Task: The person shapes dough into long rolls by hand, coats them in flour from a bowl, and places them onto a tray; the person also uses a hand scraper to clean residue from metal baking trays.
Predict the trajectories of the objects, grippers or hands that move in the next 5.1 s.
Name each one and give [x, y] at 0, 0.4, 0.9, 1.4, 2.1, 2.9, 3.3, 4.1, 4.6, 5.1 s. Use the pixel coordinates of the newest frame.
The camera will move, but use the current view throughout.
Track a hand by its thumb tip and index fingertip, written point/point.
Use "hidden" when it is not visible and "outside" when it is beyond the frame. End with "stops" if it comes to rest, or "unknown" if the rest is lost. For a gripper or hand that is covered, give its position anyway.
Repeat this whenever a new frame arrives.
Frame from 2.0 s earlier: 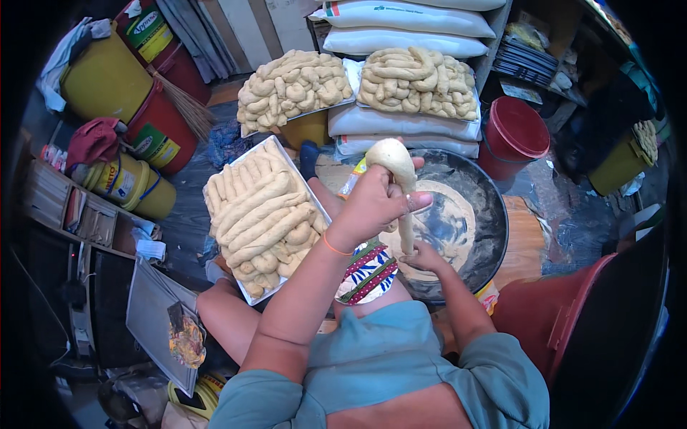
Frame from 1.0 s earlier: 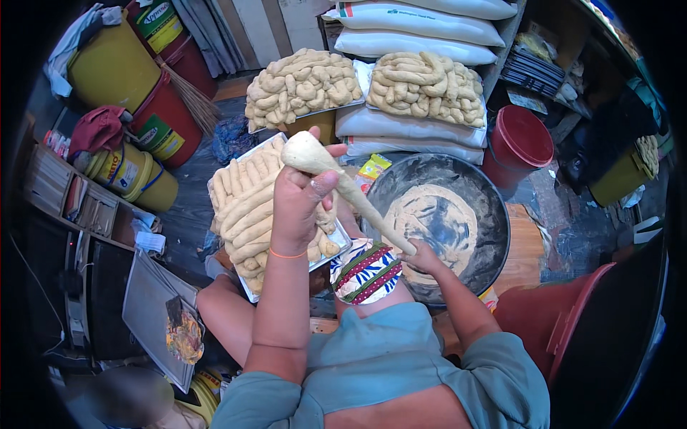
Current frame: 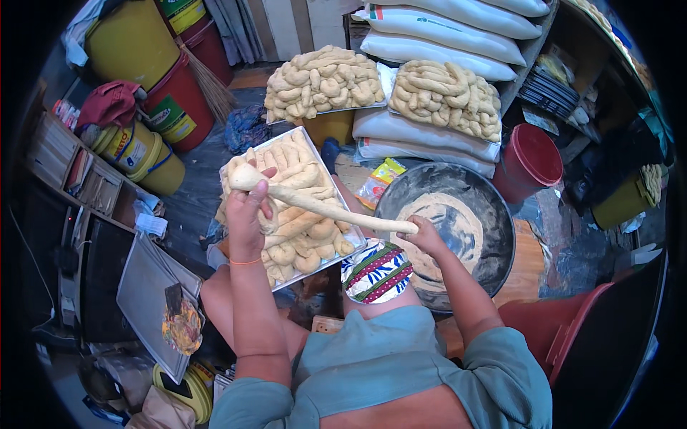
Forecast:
long dough roll: [324, 209] [289, 224] [244, 207] [229, 196] [275, 165] [271, 165] stops
left hand: [265, 180]/[256, 163] [211, 212]/[208, 201] [170, 225]/[169, 219] [188, 198]/[183, 200] [256, 189]/[254, 173] [240, 180]/[236, 174] [249, 183]/[238, 169] [260, 192]/[251, 174] [260, 191]/[251, 174] unknown
right hand: [399, 236]/[407, 232] [370, 227]/[376, 218] [323, 178]/[327, 163] [302, 165]/[297, 156] [309, 150]/[302, 128] [298, 153]/[299, 146] [285, 165]/[284, 148] [281, 171]/[285, 148] stops

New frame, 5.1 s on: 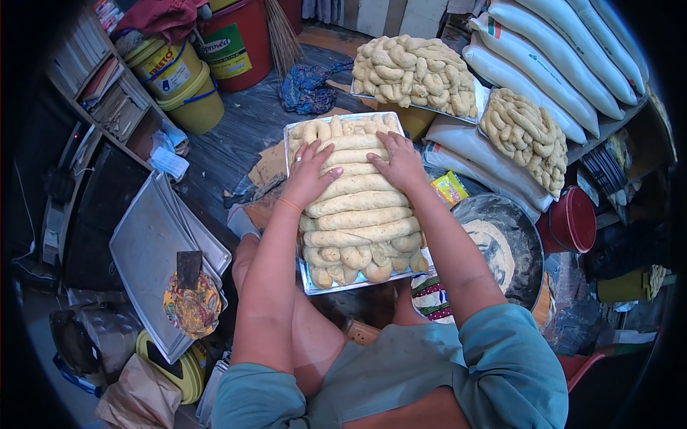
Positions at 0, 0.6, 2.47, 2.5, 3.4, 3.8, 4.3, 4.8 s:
stained metal baking tray: hidden hidden [223, 422] [223, 422] outside outside outside outside
right hand: [371, 157]/[381, 133] [372, 158]/[383, 134] [372, 212]/[376, 183] [375, 222]/[377, 191] [318, 389]/[300, 385] outside outside outside

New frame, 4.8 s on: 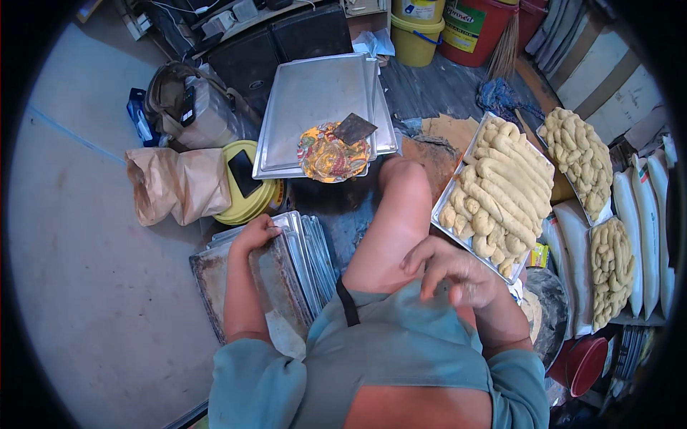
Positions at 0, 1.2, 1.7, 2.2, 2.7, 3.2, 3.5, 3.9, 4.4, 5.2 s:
stained metal baking tray: [249, 290] [382, 212] [305, 80] [224, 94] [257, 62] [289, 48] [343, 45] [340, 75] [348, 92] [444, 59]
yellow patterned cloth: [333, 152] [333, 152] [333, 152] [331, 151] [327, 149] [386, 130] [313, 106] [405, 74] [405, 61] [467, 51]
right hand: [455, 301]/[427, 299] [406, 172]/[383, 179] [419, 82]/[410, 83] [335, 178]/[335, 165] [333, 165]/[331, 158] [406, 118]/[391, 110] [304, 152]/[306, 125] [376, 76]/[386, 58] [398, 45]/[400, 34] [530, 42]/[475, 28]

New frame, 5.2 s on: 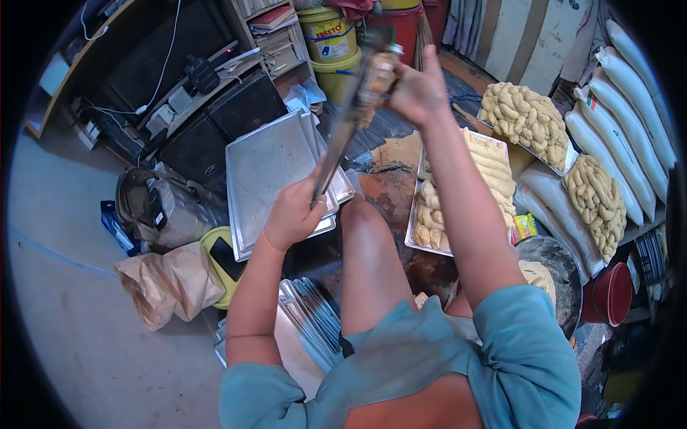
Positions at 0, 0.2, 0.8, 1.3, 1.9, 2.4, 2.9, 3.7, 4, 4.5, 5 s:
stained metal baking tray: [350, 118] [383, 123] [313, 153] [305, 170] [297, 183] [300, 187] [297, 199] [198, 225] [202, 225] [205, 224] [213, 212]
yellow patterned cloth: [378, 84] [389, 125] [405, 197] [295, 198] [295, 154] [273, 138] [321, 233] [332, 287] stops
dark flat hand scraper: hidden hidden hidden hidden hidden hidden hidden [290, 201] [285, 204] [286, 184] [291, 161]
left hand: [316, 204]/[323, 164] [316, 200]/[341, 168] [271, 224]/[272, 200] [239, 250]/[255, 217] [239, 271]/[250, 239] [264, 283]/[249, 246] [252, 274]/[251, 244] [177, 308]/[174, 290] [182, 314]/[178, 295] [184, 316]/[179, 294] [192, 296]/[187, 272]
right hand: [430, 48]/[378, 58] [444, 88]/[419, 91] [388, 161]/[385, 162] [286, 223]/[276, 195] [288, 171]/[283, 155] [263, 162]/[254, 140] [316, 254]/[302, 235] [299, 228]/[295, 211] [293, 225]/[295, 186] [291, 202]/[292, 188] [302, 177]/[299, 162]

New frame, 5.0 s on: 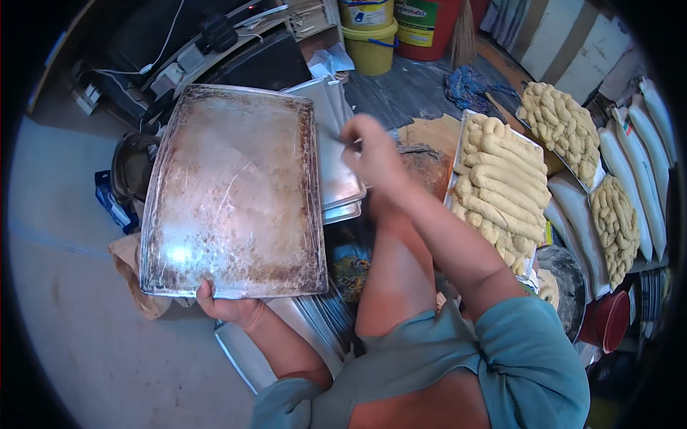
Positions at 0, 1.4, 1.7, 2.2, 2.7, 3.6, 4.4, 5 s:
stained metal baking tray: [236, 191] [317, 150] [325, 155] [318, 164] [275, 169] [292, 153] stops
yellow patterned cloth: [351, 276] [351, 276] [351, 276] [351, 276] [351, 276] [368, 283] [356, 228] [315, 168]
dark flat hand scraper: [349, 142] [362, 110] [328, 113] [411, 95] [431, 134] [431, 153] [285, 314] [285, 314]
left hand: [204, 284]/[199, 254] [262, 269]/[256, 219] [274, 267]/[265, 216] [254, 266]/[250, 224] [251, 221]/[252, 206] [364, 268]/[356, 264] [358, 226]/[351, 213] [297, 228]/[286, 219]
right hand: [343, 155]/[343, 138] [353, 136]/[363, 105] [329, 136]/[339, 104] [404, 89]/[410, 85] [441, 120]/[435, 122] [436, 144]/[438, 129] [344, 202]/[349, 179] [311, 187]/[298, 171]

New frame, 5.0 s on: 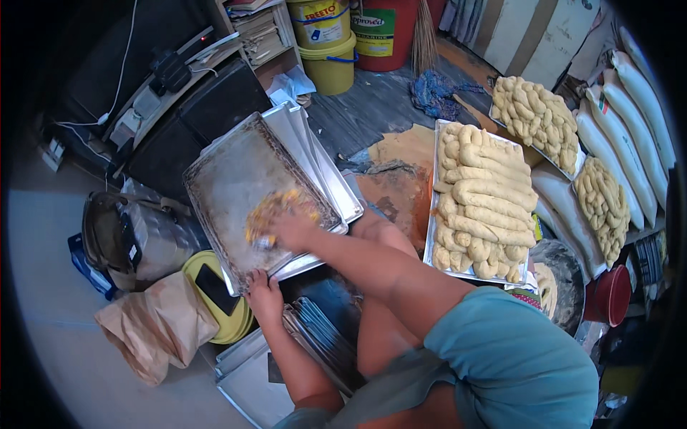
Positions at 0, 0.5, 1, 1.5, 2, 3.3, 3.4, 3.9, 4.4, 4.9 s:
yellow patterned cloth: [279, 217] [389, 155] [483, 264] hidden hidden hidden hidden hidden hidden hidden
short dough piece: hidden hidden [530, 299] [530, 299] [530, 299] [524, 296] [511, 299] [505, 295] [531, 297] [512, 322]
left hand: [273, 280]/[260, 270] [298, 237]/[278, 226] [458, 245]/[455, 220] [540, 317]/[546, 305] [528, 319]/[532, 308] [527, 318]/[531, 309] [528, 318]/[531, 309] [526, 315]/[529, 306] stops
right hand: [279, 234]/[264, 218] [392, 166]/[390, 158] [466, 270]/[468, 257] [516, 340]/[518, 345] [507, 272]/[510, 273] [512, 299]/[522, 298] [497, 302]/[505, 297] [493, 304]/[506, 294] [521, 300]/[525, 294] [503, 318]/[502, 311]

